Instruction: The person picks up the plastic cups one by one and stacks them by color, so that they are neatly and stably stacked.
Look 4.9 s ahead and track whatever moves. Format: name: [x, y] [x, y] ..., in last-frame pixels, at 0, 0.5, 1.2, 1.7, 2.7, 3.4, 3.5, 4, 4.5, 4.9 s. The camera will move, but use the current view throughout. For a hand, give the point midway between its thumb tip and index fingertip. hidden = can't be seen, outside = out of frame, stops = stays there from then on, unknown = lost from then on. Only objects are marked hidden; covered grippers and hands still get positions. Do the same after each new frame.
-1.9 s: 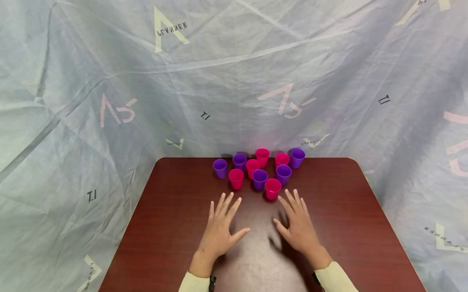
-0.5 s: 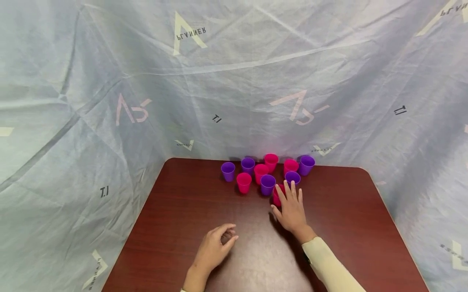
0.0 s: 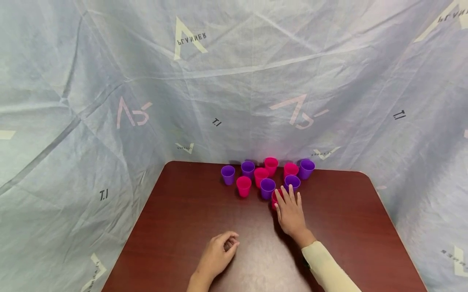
pink plastic cup: [276, 200] [275, 203] [270, 212] [262, 223] [250, 229] stops
left hand: [239, 242] [243, 241] [249, 239] [250, 237] [250, 229] [248, 231] stops
right hand: [276, 198] [276, 200] [268, 208] [258, 223] [245, 229] [245, 230] [244, 229] [243, 218] [242, 207] [241, 202]

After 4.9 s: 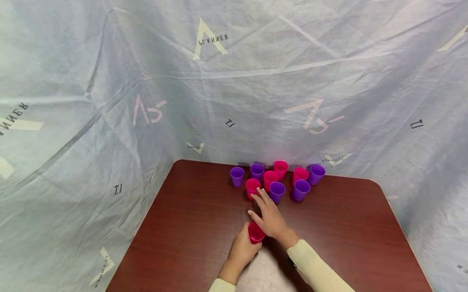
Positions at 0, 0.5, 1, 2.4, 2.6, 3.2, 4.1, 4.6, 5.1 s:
pink plastic cup: [252, 188] [252, 188] [252, 188] [250, 189] [250, 190] [249, 195] [254, 201] [255, 205] [258, 211]
right hand: [251, 204] [249, 200] [247, 196] [248, 191] [249, 191] [249, 190] [254, 192] [256, 195] [258, 201]

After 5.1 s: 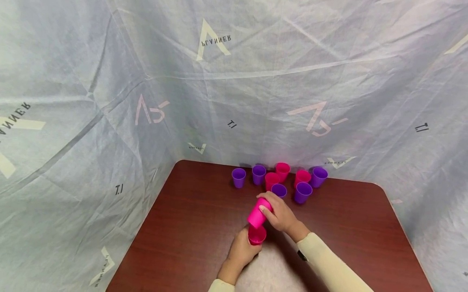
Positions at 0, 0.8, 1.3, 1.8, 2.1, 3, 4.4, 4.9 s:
pink plastic cup: [259, 213] [261, 222] [259, 227] [258, 231] stops
right hand: [259, 203] [257, 214] [254, 220] [251, 228] [252, 230] [252, 232] [266, 205] [269, 193]

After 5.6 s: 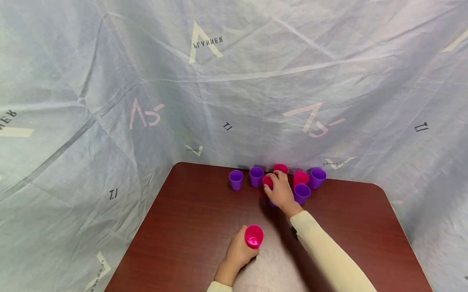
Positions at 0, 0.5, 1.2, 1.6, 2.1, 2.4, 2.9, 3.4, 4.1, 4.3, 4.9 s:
pink plastic cup: [268, 182] [268, 182] [269, 180] [270, 179] [270, 180] [268, 184] [265, 190] [263, 198] [261, 212] [260, 215] [260, 224]
right hand: [267, 181] [266, 181] [269, 183] [272, 184] [274, 188] [275, 193] [272, 194] [272, 197] [265, 205] [265, 207] [260, 217]

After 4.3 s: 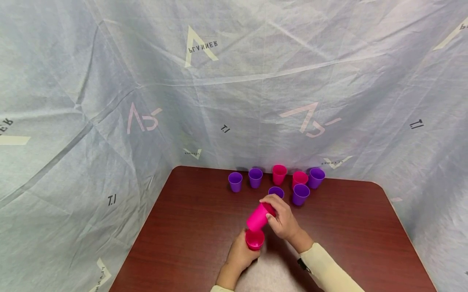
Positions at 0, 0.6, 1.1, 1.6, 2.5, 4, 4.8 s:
pink plastic cup: [260, 217] [260, 226] [257, 233] [255, 236] stops
right hand: [265, 208] [260, 218] [250, 232] [248, 236] [247, 238] [284, 190] [296, 177]

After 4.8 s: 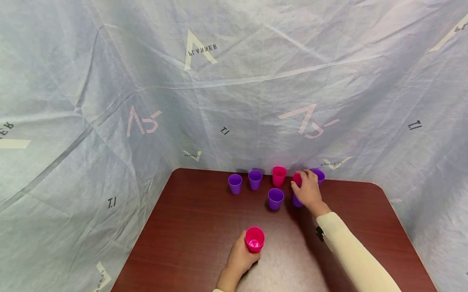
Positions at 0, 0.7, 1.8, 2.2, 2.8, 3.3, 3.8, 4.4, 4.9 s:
pink plastic cup: [298, 179] [297, 178] [294, 172] [289, 179] [282, 191] [272, 202] [270, 218] [267, 221] [262, 228]
right hand: [296, 178] [297, 175] [305, 172] [303, 177] [295, 187] [283, 196] [275, 205] [268, 211] [260, 224]

